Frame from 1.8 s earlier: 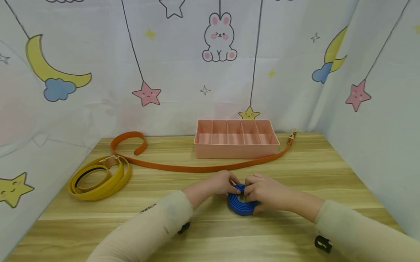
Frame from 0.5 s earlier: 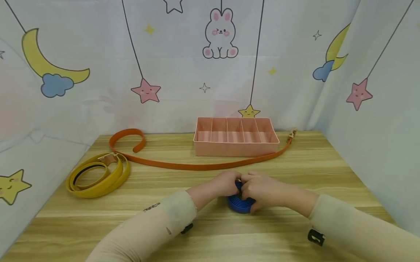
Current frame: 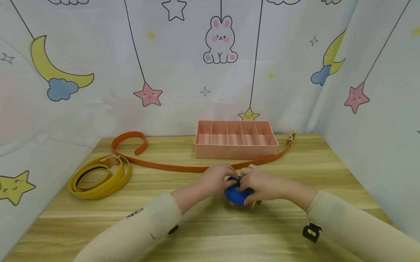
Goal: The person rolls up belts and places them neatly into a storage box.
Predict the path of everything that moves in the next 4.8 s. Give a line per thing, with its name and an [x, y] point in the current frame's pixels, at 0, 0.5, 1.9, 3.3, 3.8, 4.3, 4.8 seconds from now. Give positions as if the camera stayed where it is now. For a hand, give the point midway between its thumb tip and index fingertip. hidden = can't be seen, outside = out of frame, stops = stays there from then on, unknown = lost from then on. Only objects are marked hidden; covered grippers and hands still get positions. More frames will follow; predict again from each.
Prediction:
blue belt: [238, 193] [238, 180] [205, 132] stops
left hand: [235, 181] [228, 184] [199, 131] [203, 138] [204, 137] [203, 137] [202, 141]
right hand: [238, 198] [233, 183] [246, 149] [246, 147] [247, 147] [247, 146] [240, 151]

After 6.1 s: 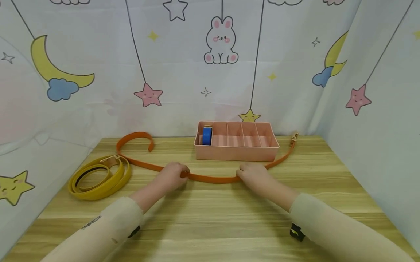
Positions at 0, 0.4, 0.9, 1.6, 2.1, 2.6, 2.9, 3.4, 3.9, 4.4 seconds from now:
orange belt: [199, 178] [203, 185] [213, 193] [222, 197] [231, 216] [237, 209] [236, 201] [274, 188] [265, 184] [265, 181]
left hand: [186, 176] [186, 182] [175, 181] [161, 177] [166, 187] [181, 199] [190, 203] [205, 208] [208, 199] [205, 166]
right hand: [238, 175] [250, 186] [270, 193] [287, 197] [263, 209] [244, 206] [238, 195] [229, 190] [223, 201] [222, 205]

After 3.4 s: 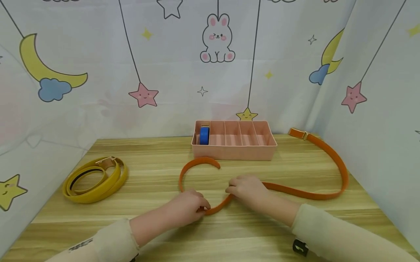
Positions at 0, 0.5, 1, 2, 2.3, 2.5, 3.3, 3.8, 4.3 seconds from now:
orange belt: [272, 186] [263, 183] [263, 180] [266, 177] [266, 177] [266, 177] [270, 176] stops
left hand: [203, 209] [207, 200] [202, 166] [185, 171] [184, 170] [183, 171] [171, 172] [172, 177] [176, 183]
right hand: [227, 190] [222, 201] [220, 205] [227, 198] [226, 198] [226, 198] [230, 194] [231, 191] [231, 188]

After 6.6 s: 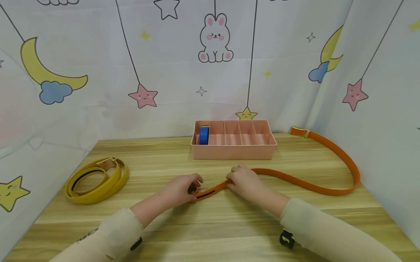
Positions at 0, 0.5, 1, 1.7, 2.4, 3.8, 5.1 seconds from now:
orange belt: [270, 172] [262, 164] [257, 159] [260, 159] [213, 178] stops
left hand: [197, 190] [202, 181] [202, 182] [200, 169] [208, 166] [209, 166] [212, 166]
right hand: [223, 183] [199, 191] [203, 193] [201, 182] [213, 178] [217, 179] [215, 182]

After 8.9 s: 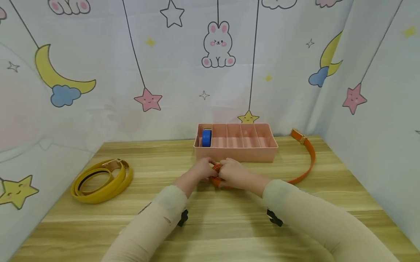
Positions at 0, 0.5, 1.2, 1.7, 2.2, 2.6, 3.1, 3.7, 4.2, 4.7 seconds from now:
orange belt: [217, 178] [219, 183] [218, 183] [217, 183] [221, 188] [220, 187] [218, 183] [221, 186] [222, 187] [219, 183]
right hand: [217, 183] [218, 186] [221, 188] [217, 188] [220, 191] stops

